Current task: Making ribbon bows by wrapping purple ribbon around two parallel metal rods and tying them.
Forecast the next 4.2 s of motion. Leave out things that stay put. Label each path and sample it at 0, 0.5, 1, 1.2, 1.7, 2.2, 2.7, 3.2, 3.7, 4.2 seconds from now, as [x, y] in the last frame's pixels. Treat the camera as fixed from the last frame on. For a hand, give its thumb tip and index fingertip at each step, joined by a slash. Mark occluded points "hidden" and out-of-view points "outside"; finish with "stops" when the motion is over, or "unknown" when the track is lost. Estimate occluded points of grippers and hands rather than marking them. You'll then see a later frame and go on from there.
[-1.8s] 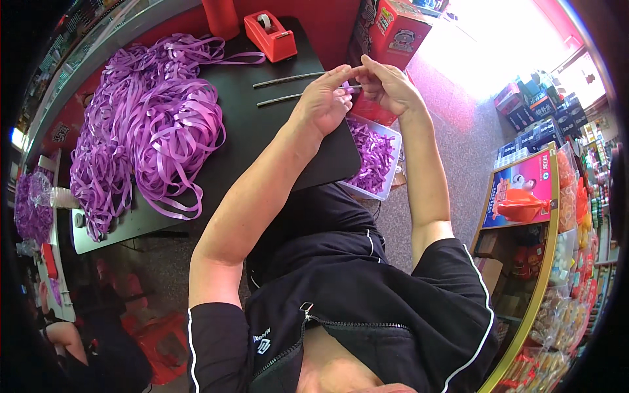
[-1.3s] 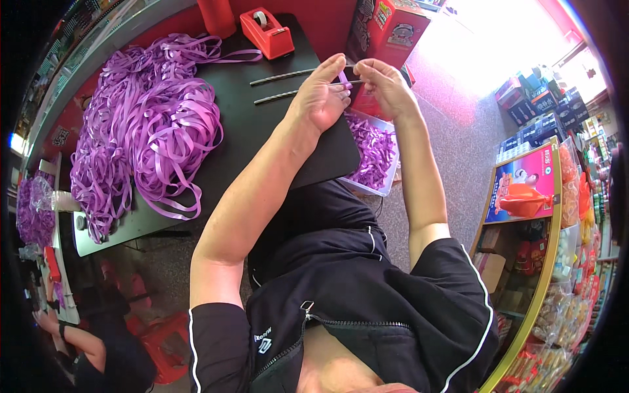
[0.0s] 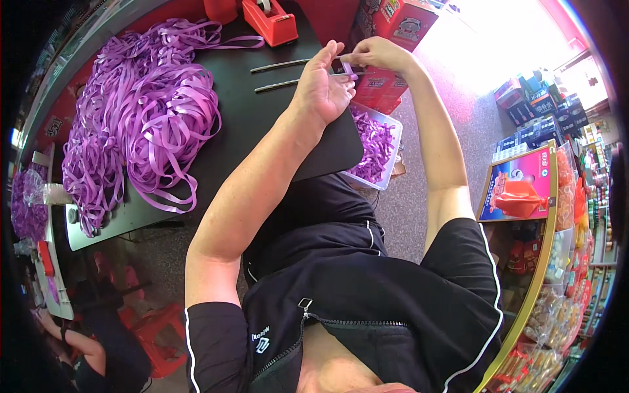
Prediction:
right hand: [344, 62]/[359, 64] [346, 74]/[329, 72] [348, 70]/[328, 65] [349, 69]/[330, 63] [352, 73]/[334, 69] [356, 62]/[346, 67] [365, 53]/[348, 67] [368, 55]/[361, 67] stops

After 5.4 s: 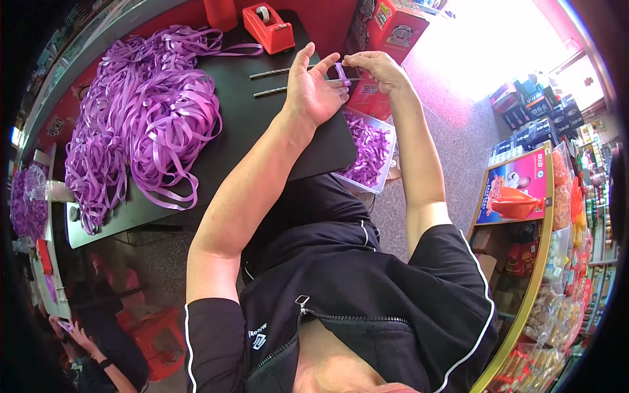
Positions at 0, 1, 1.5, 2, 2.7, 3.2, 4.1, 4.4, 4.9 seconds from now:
left hand: [309, 45]/[344, 56] [307, 53]/[337, 68] [307, 54]/[337, 67] [307, 56]/[337, 67] [304, 58]/[337, 68] [307, 57]/[336, 69] [312, 55]/[335, 68] stops
right hand: [348, 58]/[345, 61] [359, 70]/[354, 79] [357, 70]/[353, 77] [357, 71]/[350, 72] [334, 80]/[326, 81] [358, 83]/[356, 87] [347, 74]/[352, 72] [349, 63]/[355, 66] [346, 73]/[351, 74]

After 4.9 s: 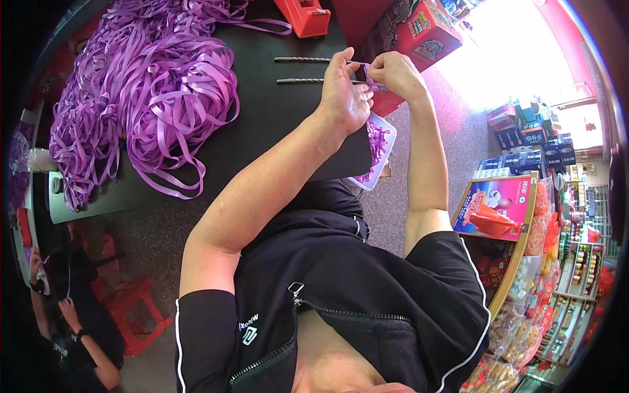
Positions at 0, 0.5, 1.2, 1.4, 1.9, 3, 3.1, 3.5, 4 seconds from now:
left hand: [349, 50]/[365, 64] [349, 50]/[363, 66] [348, 49]/[364, 64] [350, 49]/[365, 64] [345, 48]/[363, 64] [346, 48]/[360, 65] [348, 50]/[362, 66] [356, 55]/[365, 67] [344, 110]/[331, 66]
right hand: [372, 74]/[375, 75] [371, 67]/[379, 70] [372, 71]/[375, 72] [388, 64]/[388, 65] [366, 73]/[374, 75] [372, 75]/[372, 81] [375, 75]/[375, 81] [368, 74]/[363, 77] [370, 62]/[358, 62]

